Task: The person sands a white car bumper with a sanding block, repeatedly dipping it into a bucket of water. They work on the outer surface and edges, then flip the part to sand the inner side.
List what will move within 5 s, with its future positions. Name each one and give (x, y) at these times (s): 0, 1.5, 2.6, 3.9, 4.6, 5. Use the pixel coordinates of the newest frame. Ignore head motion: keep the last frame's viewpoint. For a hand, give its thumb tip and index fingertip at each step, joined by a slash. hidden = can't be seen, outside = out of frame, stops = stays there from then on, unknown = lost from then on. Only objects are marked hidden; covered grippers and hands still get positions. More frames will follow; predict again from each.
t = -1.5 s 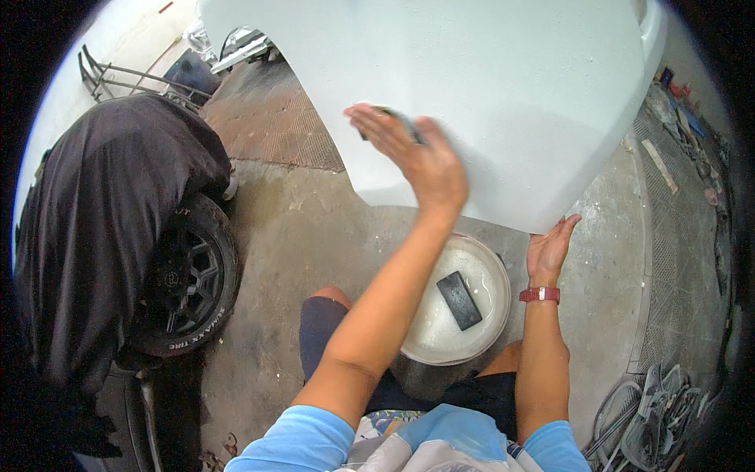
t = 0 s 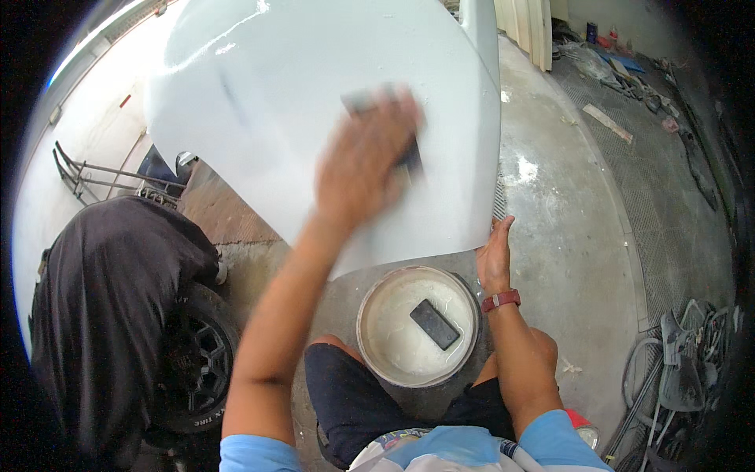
dark sandpaper-wrapped sanding pad: (383, 132) (474, 214) (357, 198) (433, 324) (411, 326) (365, 51)
left hand: (392, 174)/(409, 125) (457, 236)/(478, 212) (371, 217)/(379, 181) (421, 334)/(422, 326) (359, 288)/(373, 284) (339, 267)/(353, 261)
right hand: (514, 217)/(482, 212) (518, 218)/(470, 208) (517, 220)/(479, 212) (439, 333)/(439, 323) (419, 318)/(423, 310) (377, 71)/(357, 42)

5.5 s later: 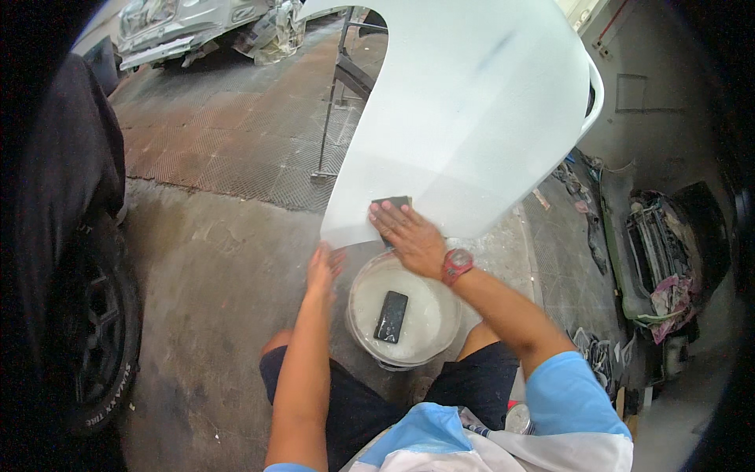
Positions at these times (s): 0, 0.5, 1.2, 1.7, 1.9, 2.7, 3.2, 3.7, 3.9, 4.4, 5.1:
dark sandpaper-wrapped sanding pad: (392, 216) (366, 212) (362, 156) outside (391, 23) outside outside (528, 3) (471, 144) (561, 26) (565, 34)
left hand: (323, 240)/(332, 242) (323, 243)/(331, 243) (327, 242)/(339, 244) (327, 243)/(339, 245) (325, 244)/(337, 246) (329, 246)/(342, 248) (327, 248)/(340, 250) (320, 249)/(331, 250) (319, 248)/(330, 249) (314, 248)/(326, 251) (310, 249)/(321, 251)
right hand: (393, 229)/(376, 196) (381, 221)/(353, 192) (369, 211)/(349, 179) (429, 26)/outside (385, 71)/(359, 31) (350, 18)/outside outside (498, 28)/(519, 4) (455, 128)/(477, 78) (534, 35)/(547, 12) (544, 47)/(561, 32)

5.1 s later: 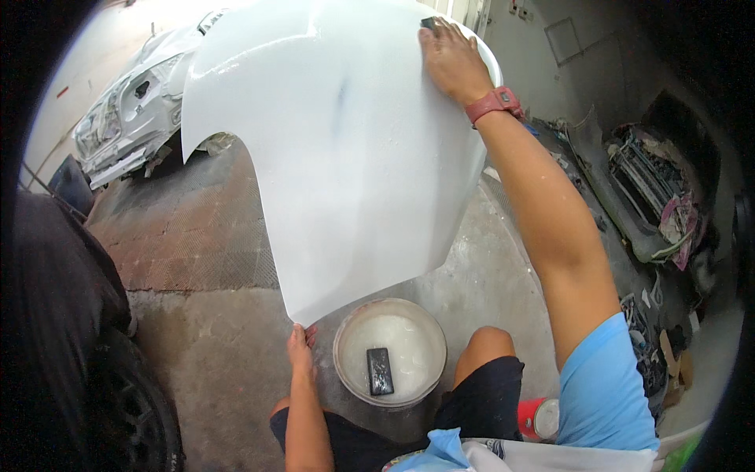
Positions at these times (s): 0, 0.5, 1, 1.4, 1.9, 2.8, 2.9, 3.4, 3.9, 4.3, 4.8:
dark sandpaper-wrapped sanding pad: (432, 27) (455, 102) (486, 143) (453, 239) (363, 285) (382, 356) (382, 353) (384, 332) (399, 323) (381, 348) (478, 95)
left hand: (294, 323)/(307, 321) (290, 323)/(304, 322) (288, 320)/(297, 316) (286, 321)/(296, 318) (287, 324)/(298, 319) (350, 339)/(343, 331) (375, 353)/(367, 337) (381, 334)/(379, 338) (371, 329)/(374, 326) (371, 339)/(378, 341) (299, 314)/(310, 309)
right hand: (416, 54)/(429, 26) (428, 135)/(463, 101) (462, 158)/(483, 145) (446, 235)/(453, 222) (356, 283)/(381, 270) (387, 364)/(387, 358) (389, 365)/(390, 360) (394, 324)/(403, 309) (402, 316)/(396, 310) (398, 359)/(389, 346) (469, 110)/(471, 83)

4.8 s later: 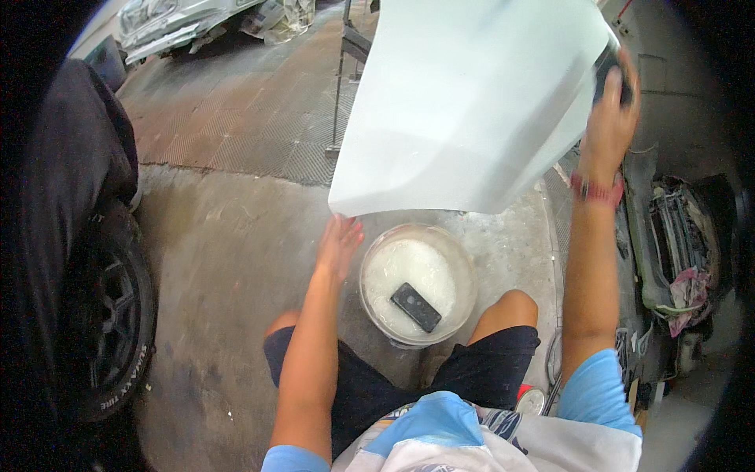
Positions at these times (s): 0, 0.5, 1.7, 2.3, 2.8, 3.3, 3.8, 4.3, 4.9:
dark sandpaper-wrapped sanding pad: (610, 76) (367, 165) (476, 193) (473, 185) (463, 217) (477, 223) (553, 157) (588, 94) (537, 68)
left hand: (333, 214)/(343, 214) (338, 215)/(348, 215) (319, 213)/(348, 215) (315, 216)/(333, 222) (312, 212)/(326, 220) (305, 208)/(319, 213) (299, 208)/(312, 215) (305, 213)/(318, 220) (314, 214)/(332, 223)
right hand: (600, 82)/(606, 62) (385, 177)/(354, 149) (464, 218)/(442, 197) (438, 186)/(479, 181) (475, 213)/(458, 203) (489, 221)/(481, 210) (549, 170)/(550, 152) (564, 109)/(588, 101) (488, 77)/(524, 51)

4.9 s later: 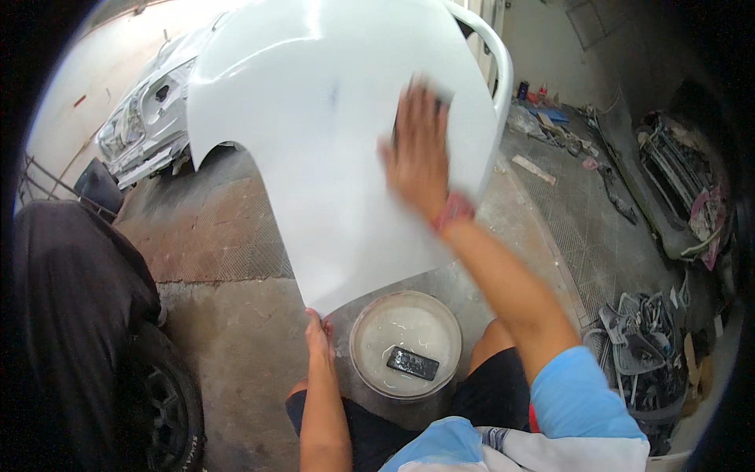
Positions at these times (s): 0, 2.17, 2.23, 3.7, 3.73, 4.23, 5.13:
dark sandpaper-wrapped sanding pad: (421, 116) (397, 356) (398, 356) (493, 73) (495, 79) (493, 126) (410, 28)
left hand: (306, 308)/(326, 310) (402, 362)/(397, 353) (403, 362)/(397, 350) (478, 86)/(363, 48) (478, 80)/(366, 42) (462, 95)/(365, 50) (452, 110)/(361, 61)
right hand: (382, 151)/(402, 107) (422, 322)/(405, 308) (430, 320)/(416, 303) (503, 84)/(472, 72) (510, 95)/(479, 85) (523, 143)/(494, 135) (411, 40)/(394, 20)

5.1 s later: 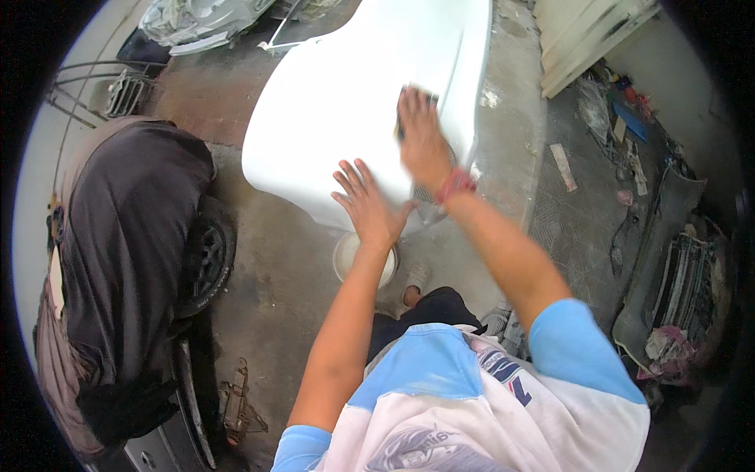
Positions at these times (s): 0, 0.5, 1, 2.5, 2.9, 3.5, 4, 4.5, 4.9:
dark sandpaper-wrapped sanding pad: (416, 116) (368, 117) (335, 93) (291, 107) (309, 129) (276, 182) (277, 187) (277, 188) (265, 169)
left hand: (406, 203)/(354, 161) (322, 192)/(279, 171) (297, 181)/(280, 158) (308, 128)/(302, 91) (323, 153)/(304, 123) (280, 179)/(278, 165) (276, 183)/(282, 188) (283, 180)/(284, 184) (286, 157)/(258, 155)
right hand: (407, 135)/(407, 98) (357, 138)/(359, 101) (321, 113)/(329, 78) unknown

